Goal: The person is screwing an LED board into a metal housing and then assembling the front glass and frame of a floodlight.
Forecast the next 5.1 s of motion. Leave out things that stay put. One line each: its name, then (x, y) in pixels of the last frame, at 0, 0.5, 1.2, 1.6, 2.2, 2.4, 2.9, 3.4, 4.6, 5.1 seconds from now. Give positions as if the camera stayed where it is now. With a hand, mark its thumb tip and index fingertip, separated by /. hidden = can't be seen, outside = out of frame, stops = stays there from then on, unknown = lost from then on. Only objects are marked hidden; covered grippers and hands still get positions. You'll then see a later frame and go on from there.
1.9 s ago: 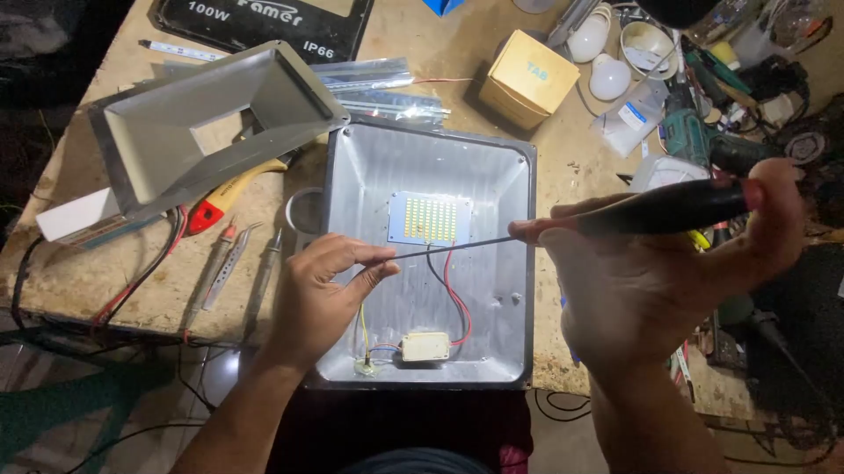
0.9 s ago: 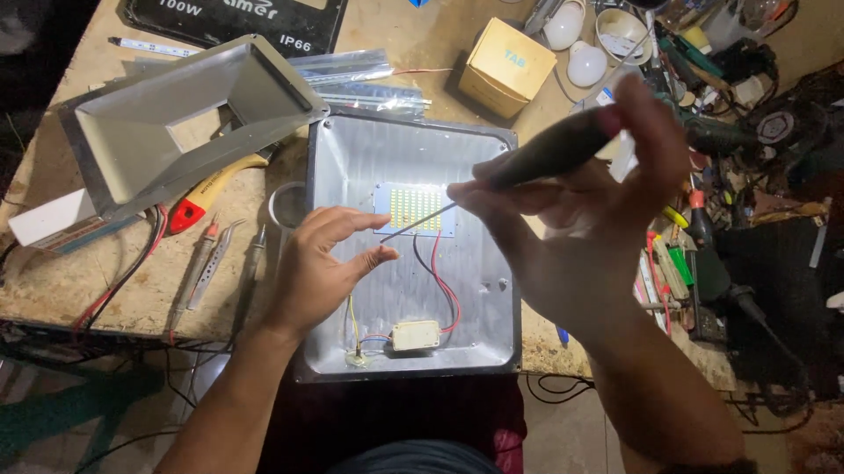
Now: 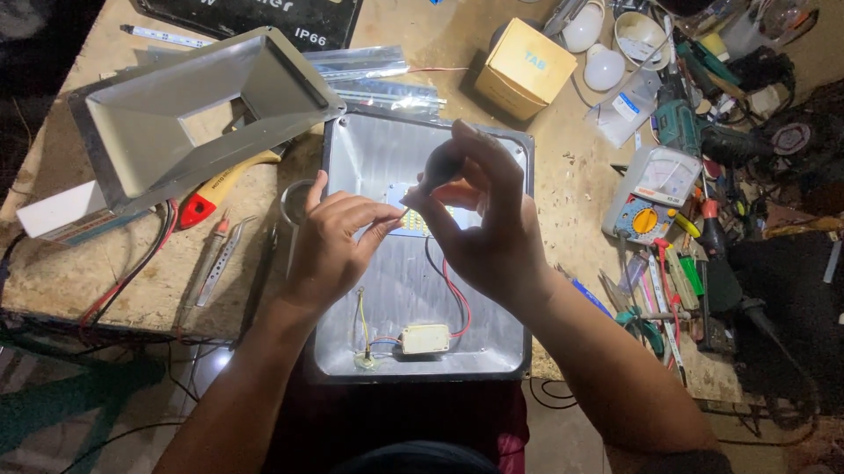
black and red screwdriver: (439, 170) (435, 184) (430, 179) (448, 173) (602, 265) (678, 345) (699, 348) (702, 383) (545, 264) (555, 244)
silver metal reflector: (207, 121) (207, 121) (207, 121) (207, 121) (207, 121) (207, 121) (208, 121) (239, 105) (429, 231) (433, 225)
left hand: (397, 225)/(398, 220) (408, 231)/(395, 224) (406, 228)/(397, 223) (405, 227)/(400, 223) (394, 254)/(390, 234) (391, 256)/(390, 233) (195, 154)/(221, 167) (221, 187)/(226, 179) (399, 287)/(372, 290) (390, 273)/(381, 278)
right hand: (412, 197)/(457, 141) (390, 209)/(428, 159) (410, 208)/(428, 149) (423, 200)/(452, 138) (540, 265)/(691, 256) (619, 316)/(815, 357) (669, 370)/(729, 310) (676, 392)/(724, 350) (519, 274)/(526, 269) (534, 256)/(541, 256)

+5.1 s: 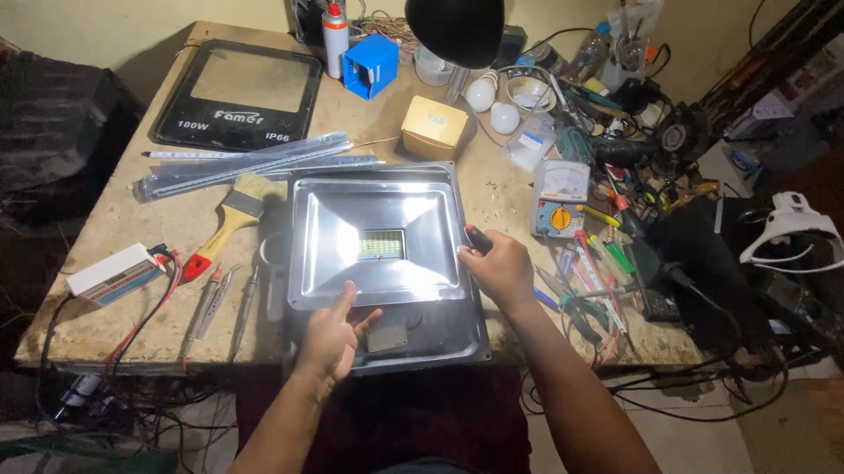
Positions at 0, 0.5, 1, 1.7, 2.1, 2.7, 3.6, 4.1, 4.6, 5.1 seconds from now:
black and red screwdriver: (480, 242) (485, 243) (482, 243) (478, 248) (477, 250) (484, 250) (472, 281) (512, 256) (609, 243) (587, 243)
left hand: (348, 285)/(347, 298) (355, 277)/(359, 290) (347, 283)/(355, 291) (343, 288)/(351, 295) (338, 292)/(349, 298) (363, 311)/(360, 289) (354, 306)/(355, 288) (360, 311)/(351, 286) (373, 298)/(363, 281) (377, 297)/(370, 282)
right hand: (465, 255)/(473, 255) (467, 252)/(477, 256) (462, 250)/(471, 249) (460, 255)/(469, 257) (462, 259)/(470, 263) (461, 259)/(463, 252) (452, 299)/(453, 261) (500, 266)/(496, 243) (607, 252)/(657, 225) (587, 251)/(628, 223)

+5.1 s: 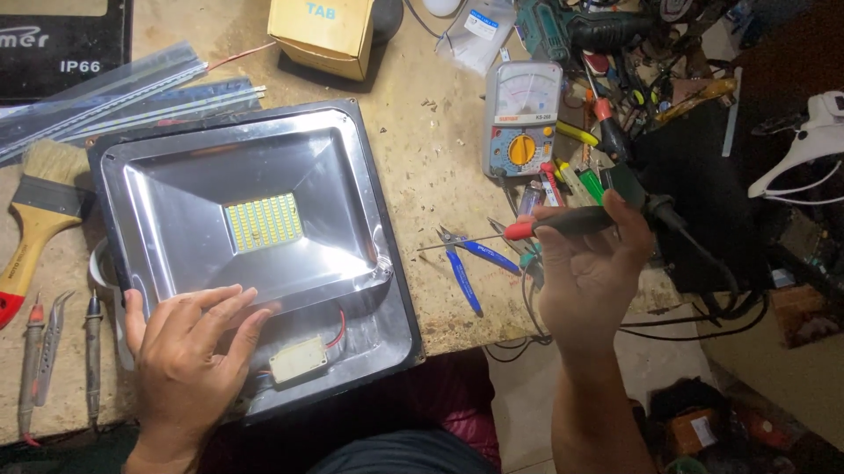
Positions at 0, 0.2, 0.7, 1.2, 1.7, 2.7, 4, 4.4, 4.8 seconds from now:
black and red screwdriver: (547, 225) (569, 215) (555, 202) (552, 200) (567, 242) (501, 342) outside outside outside
left hand: (270, 316)/(253, 300) (270, 315)/(254, 301) (272, 318)/(258, 300) (286, 314)/(274, 297) (357, 287)/(347, 267) (341, 311)/(331, 310) (198, 345)/(155, 323) stops
right hand: (548, 231)/(609, 202) (565, 220)/(634, 198) (553, 209)/(609, 188) (547, 207)/(603, 184) (576, 244)/(651, 232) (514, 333)/(638, 347) (38, 381)/outside (20, 389)/outside (3, 382)/outside

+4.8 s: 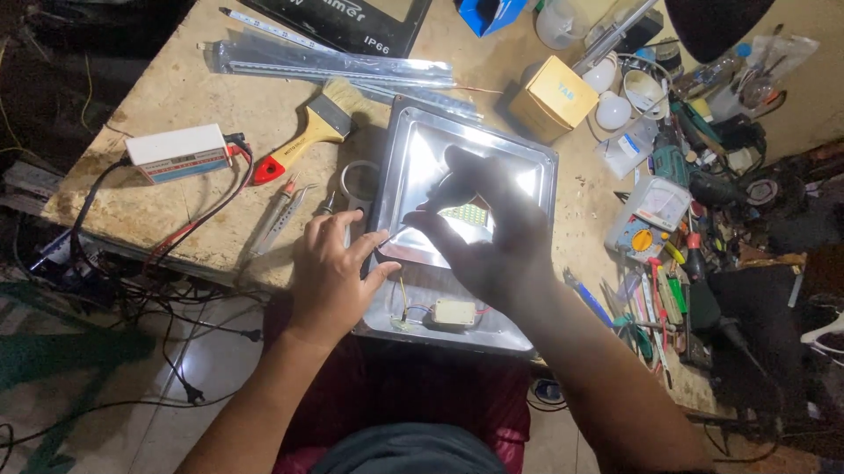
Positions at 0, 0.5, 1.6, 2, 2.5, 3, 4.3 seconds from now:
black and red screwdriver: (446, 198) (447, 198) (433, 197) (420, 191) (447, 192) (437, 195) (697, 229)
left hand: (394, 266)/(382, 235) (401, 268)/(395, 235) (397, 259)/(390, 231) (398, 262)/(389, 227) (397, 262)/(385, 228) (403, 235)/(401, 224) (417, 217)/(416, 203)
right hand: (412, 213)/(450, 161) (413, 215)/(442, 171) (423, 221)/(439, 151) (406, 205)/(430, 150) (421, 215)/(477, 150) (420, 216)/(450, 171) (675, 231)/(755, 220)

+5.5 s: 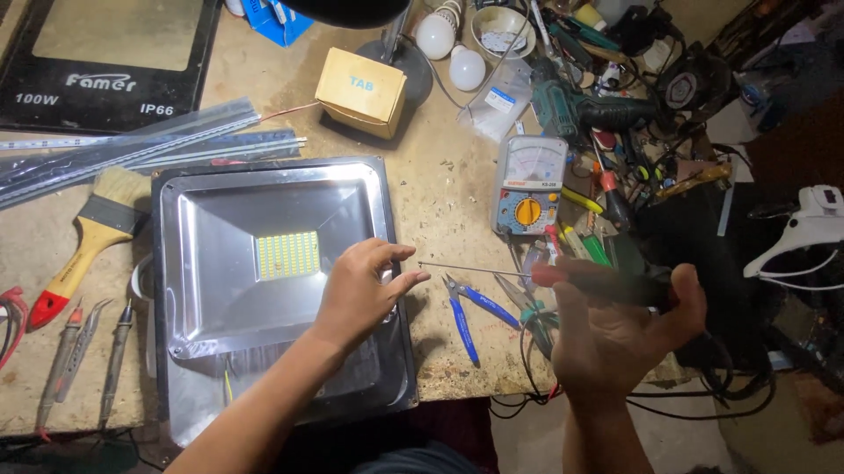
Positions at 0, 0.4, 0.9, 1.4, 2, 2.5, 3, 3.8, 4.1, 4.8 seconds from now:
black and red screwdriver: (574, 279) (563, 273) (500, 253) (456, 106) (425, 103) (416, 104) (411, 110) (406, 109) (414, 108) (401, 115)
left hand: (428, 279)/(414, 254) (417, 283)/(411, 276) (408, 277)/(377, 280) (375, 194)/(366, 163) (373, 185)/(380, 178) (367, 193)/(386, 181) (374, 190)/(385, 178) (387, 190)/(386, 185) stops
right hand: (563, 283)/(670, 269) (544, 280)/(650, 250) (468, 267)/(545, 209) (425, 135)/(481, 34) (401, 129)/(440, 40) (393, 131)/(422, 41) (386, 140)/(412, 53) (385, 132)/(406, 59) (384, 129)/(411, 55) (378, 140)/(400, 71)

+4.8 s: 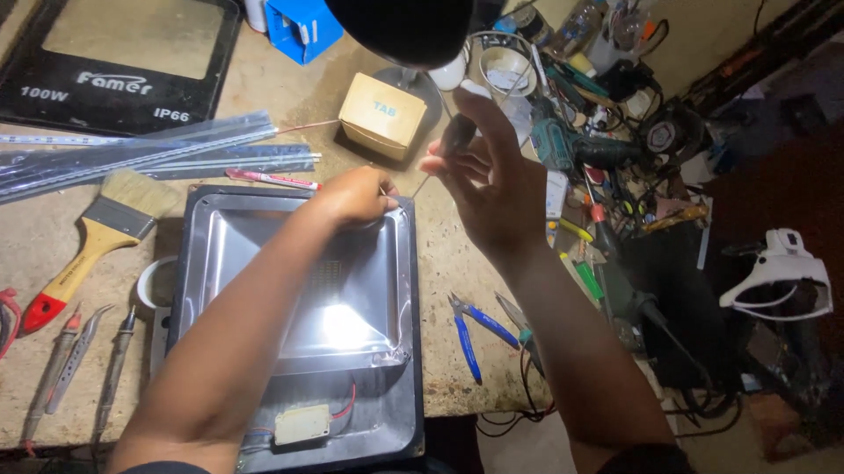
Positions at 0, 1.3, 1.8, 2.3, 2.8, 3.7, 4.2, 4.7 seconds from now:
black and red screwdriver: (452, 141) (567, 286) (580, 304) (498, 295) (480, 285) (470, 315) (485, 303) (528, 325)
left hand: (397, 206)/(393, 200) (428, 287)/(429, 267) (431, 290)/(426, 294) (410, 324)/(411, 324) (404, 323)/(400, 319) (393, 342)/(401, 321) (402, 345)/(404, 322) (402, 351)/(403, 328)
right hand: (425, 161)/(461, 103) (530, 288)/(639, 262) (550, 302)/(656, 282) (469, 316)/(517, 255) (453, 304)/(491, 245) (443, 333)/(478, 294) (461, 319)/(498, 280) (508, 333)/(565, 296)

